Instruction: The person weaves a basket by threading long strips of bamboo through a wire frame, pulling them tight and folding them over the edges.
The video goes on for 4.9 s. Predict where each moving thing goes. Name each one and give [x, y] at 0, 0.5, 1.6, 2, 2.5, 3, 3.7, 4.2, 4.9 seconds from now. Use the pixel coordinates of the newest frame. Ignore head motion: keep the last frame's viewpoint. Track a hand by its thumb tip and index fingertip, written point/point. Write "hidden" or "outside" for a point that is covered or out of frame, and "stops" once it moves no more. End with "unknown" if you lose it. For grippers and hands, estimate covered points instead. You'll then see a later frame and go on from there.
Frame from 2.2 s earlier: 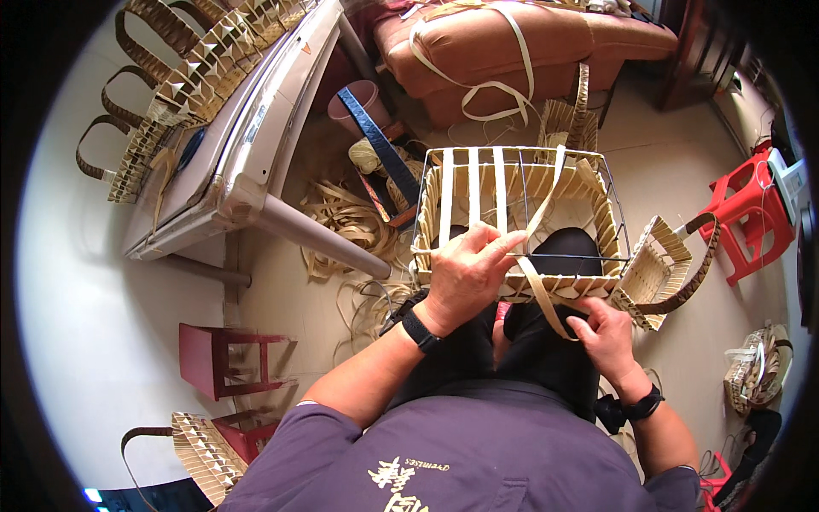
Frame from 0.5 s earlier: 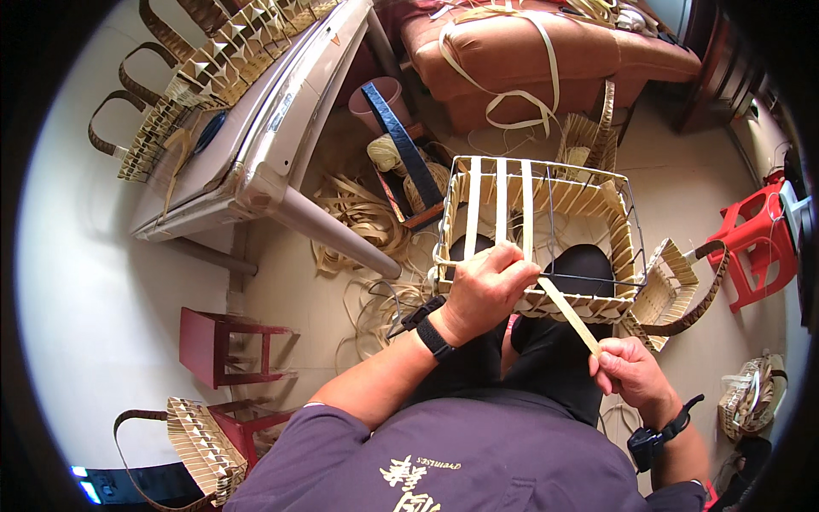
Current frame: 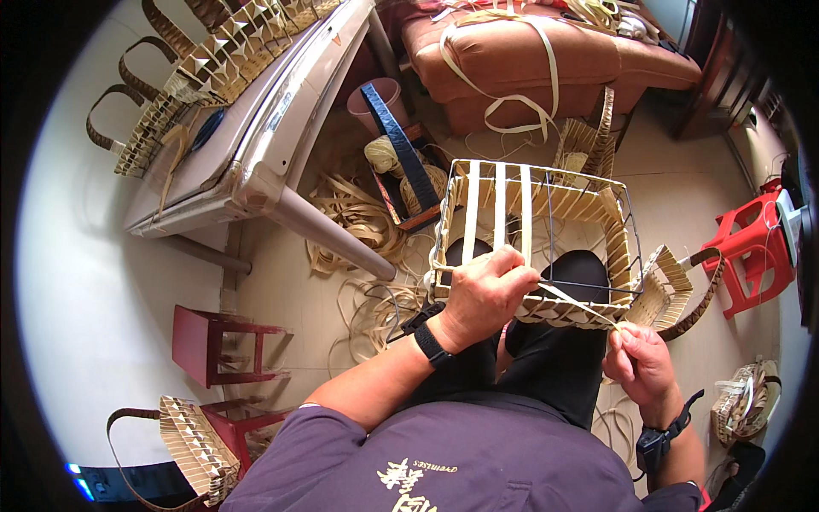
wire-frame basket with woven sides: [537, 243] [538, 244] [524, 249] [520, 249] [521, 249] [523, 256] [531, 263] [538, 264] [532, 243]
long pale bamboo strip: [576, 305] [584, 298] [566, 129] [538, 168] [539, 178] [540, 193] [554, 194] [563, 197] [559, 224]
left hand: [541, 296]/[543, 291] [537, 303]/[548, 289] [561, 171]/[548, 169] [553, 177]/[543, 185] [539, 169]/[532, 164] [555, 186]/[540, 170] [573, 195]/[545, 197] [578, 190]/[549, 184] [581, 191]/[564, 181]
right hand: [634, 333]/[625, 354] [641, 322]/[631, 344] [631, 94]/[624, 76] [560, 171]/[556, 162] [556, 193]/[549, 186] [562, 209]/[555, 202] [590, 196]/[575, 183] [572, 195]/[562, 186] [567, 251]/[561, 251]

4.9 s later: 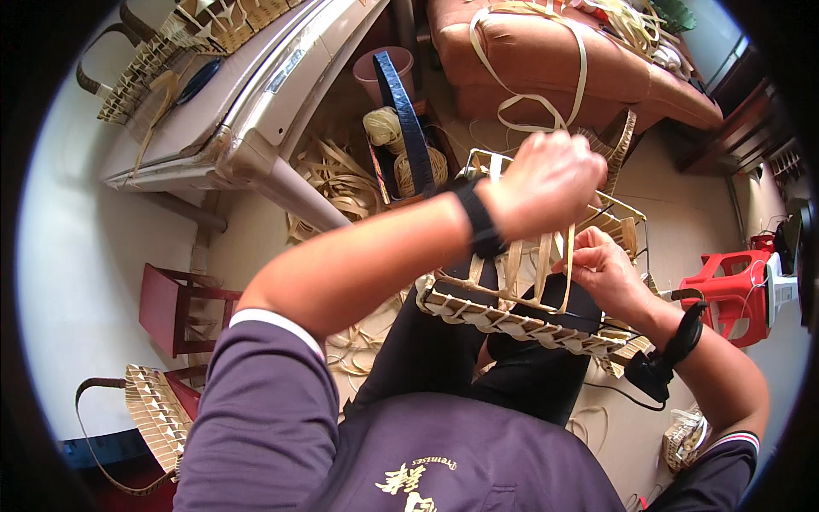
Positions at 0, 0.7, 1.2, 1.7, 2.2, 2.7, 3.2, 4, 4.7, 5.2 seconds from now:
long pale bamboo strip: [569, 243] [555, 250] [538, 303] [535, 306] [534, 311] [532, 315] [556, 390] [581, 339] [568, 246] [562, 253]
left hand: [604, 220]/[588, 205] [553, 310]/[555, 290] [540, 342]/[546, 353] [499, 372]/[495, 368] [530, 309]/[549, 296] [533, 310]/[546, 303] [544, 304]/[550, 301] [554, 305]/[554, 304] [564, 323]/[557, 316] [562, 324]/[567, 315]
right hand: [571, 272]/[565, 271] [560, 277]/[550, 282] [561, 330]/[557, 325] [545, 324]/[531, 334] [533, 344]/[520, 354] [530, 349]/[518, 361] outside [695, 371]/[702, 340] [583, 249]/[592, 263] [560, 246]/[573, 229]

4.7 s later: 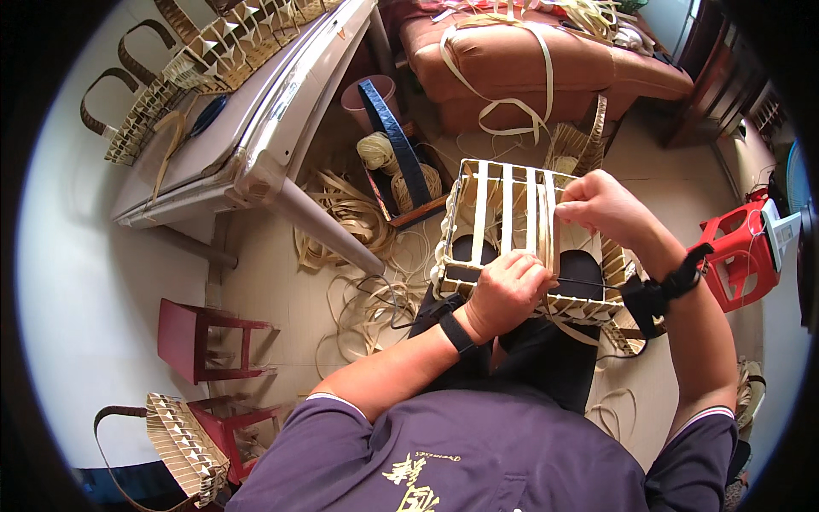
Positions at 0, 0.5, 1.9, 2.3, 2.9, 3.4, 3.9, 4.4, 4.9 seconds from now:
long pale bamboo strip: [550, 224] [548, 233] [545, 241] [543, 244] [542, 247] [545, 261] [553, 296] [580, 305] [581, 311]
left hand: [561, 296]/[553, 290] [560, 299]/[562, 287] [549, 290]/[543, 283] [545, 288]/[542, 285] [542, 284]/[541, 275] [540, 289]/[538, 282] [547, 296]/[549, 275] [551, 286]/[554, 284] [547, 287]/[551, 282]
right hand: [564, 223]/[575, 235] [545, 228]/[555, 211] [570, 287]/[544, 256] [548, 289]/[532, 258] [552, 273]/[540, 281] [569, 288]/[565, 305] [567, 324]/[551, 349] [603, 349]/[610, 346] [621, 343]/[618, 378]

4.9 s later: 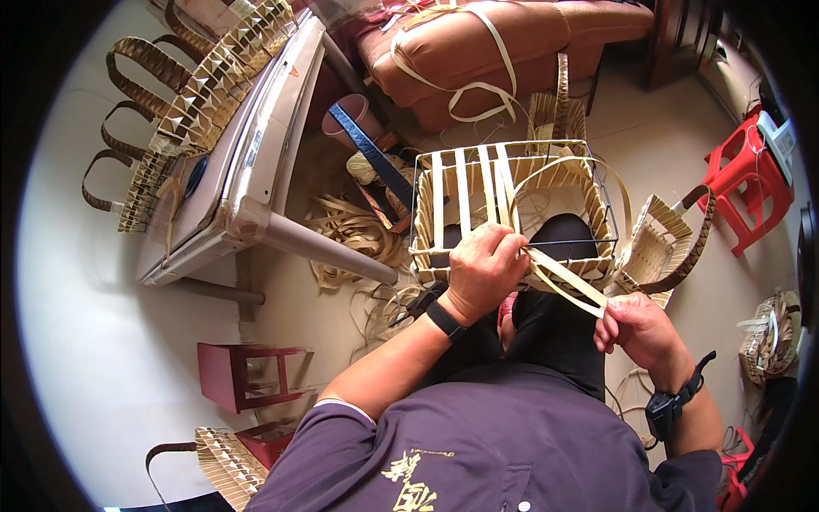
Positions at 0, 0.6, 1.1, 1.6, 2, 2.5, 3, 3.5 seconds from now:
long pale bamboo strip: [569, 278] [586, 288] [625, 288] [639, 271] [562, 281] [550, 267] [562, 273] [603, 279]
right hand: [620, 302]/[625, 340] [650, 368]/[663, 361] [758, 393]/[745, 392] [771, 404]/[754, 390] [604, 252]/[599, 243] [567, 240]/[562, 251] [640, 329]/[633, 327] [692, 375]/[694, 379]

